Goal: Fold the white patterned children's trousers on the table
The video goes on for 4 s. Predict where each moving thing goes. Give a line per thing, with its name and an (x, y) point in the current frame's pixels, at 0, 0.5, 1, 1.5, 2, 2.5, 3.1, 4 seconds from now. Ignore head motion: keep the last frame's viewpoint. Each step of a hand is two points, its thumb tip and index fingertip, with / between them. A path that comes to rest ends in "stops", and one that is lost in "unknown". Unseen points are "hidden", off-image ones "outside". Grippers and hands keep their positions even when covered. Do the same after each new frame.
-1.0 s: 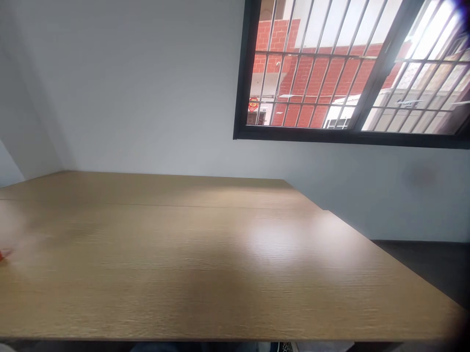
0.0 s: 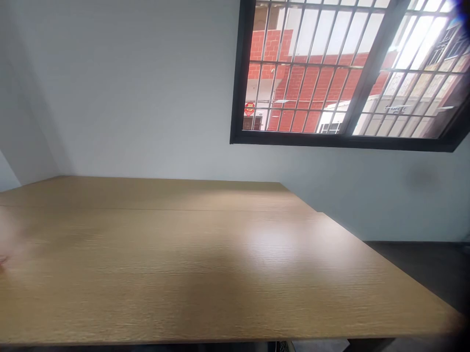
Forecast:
white patterned children's trousers: hidden (233, 281) (232, 275) (231, 268) (239, 258) (238, 257) (225, 253) (213, 233)

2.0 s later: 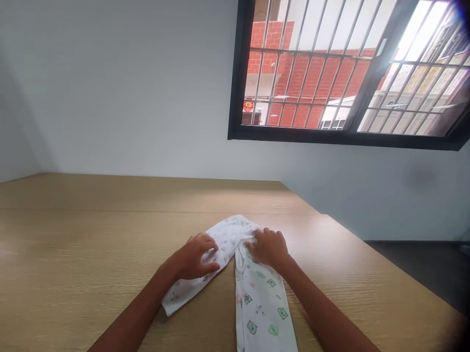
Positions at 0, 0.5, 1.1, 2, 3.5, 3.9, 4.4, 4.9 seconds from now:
white patterned children's trousers: (236, 269) (235, 267) (220, 263) (207, 240) (209, 255) stops
left hand: (219, 267)/(220, 255) outside/(292, 341) (162, 292)/(175, 280) (176, 214)/(174, 214) (167, 240)/(167, 242) (162, 244)/(159, 245) (158, 245)/(159, 244) (156, 244)/(161, 242)
right hand: (246, 239)/(255, 241) (250, 240)/(248, 226) (256, 242)/(262, 249) unknown

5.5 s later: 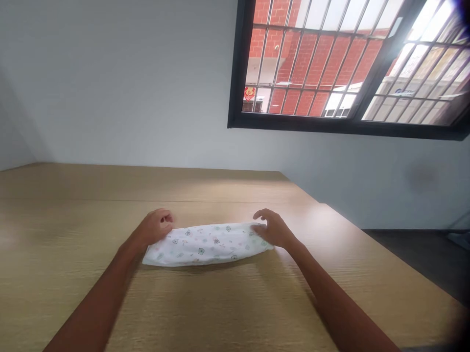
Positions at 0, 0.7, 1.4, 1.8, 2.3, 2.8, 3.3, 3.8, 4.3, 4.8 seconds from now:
left hand: (172, 226)/(173, 226) (228, 259)/(228, 234) unknown
right hand: (254, 225)/(254, 222) (199, 254)/(202, 228) (205, 229)/(207, 206) (201, 229)/(210, 210) (211, 238)/(213, 222) (222, 236)/(231, 219) (240, 231)/(246, 217) (241, 231)/(245, 219) (238, 221)/(242, 211) (205, 233)/(206, 223)

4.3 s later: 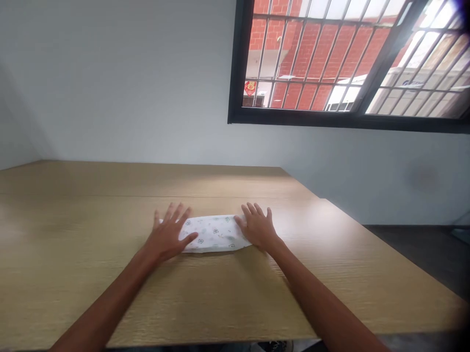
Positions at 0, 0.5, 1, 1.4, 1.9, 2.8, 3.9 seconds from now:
left hand: (198, 232)/(191, 209) (216, 238)/(219, 219) (195, 233)/(186, 216) (183, 229)/(172, 212) (172, 226)/(169, 213) (204, 250)/(211, 233) (213, 204)/(228, 214)
right hand: (236, 216)/(241, 206) (204, 227)/(205, 217) (228, 227)/(235, 212) (242, 223)/(246, 213) (248, 223)/(252, 221) (258, 217)/(255, 214) (232, 203)/(233, 204)

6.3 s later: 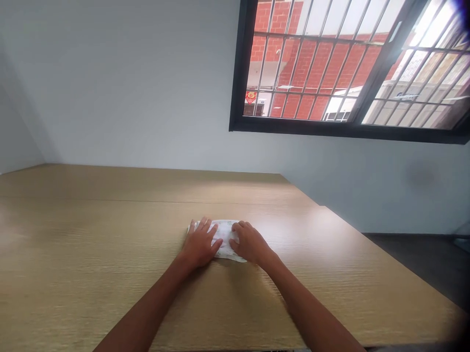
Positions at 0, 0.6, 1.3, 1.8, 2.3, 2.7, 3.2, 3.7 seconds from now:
white patterned children's trousers: (222, 240) (221, 239) (223, 243) (240, 246) (233, 246) (233, 246) (224, 242) (224, 242)
left hand: (219, 238)/(219, 225) (230, 257)/(234, 233) (228, 256)/(213, 226) (246, 263)/(236, 231) (244, 266)/(229, 231) (233, 252)/(219, 227) (208, 238)/(207, 226) (229, 266)/(226, 235)
right hand: (232, 239)/(232, 235) (204, 239)/(206, 226) (227, 236)/(236, 220) (214, 236)/(211, 234) (224, 238)/(226, 226) (241, 229)/(245, 219) (239, 233)/(245, 237) (240, 237)/(238, 227)

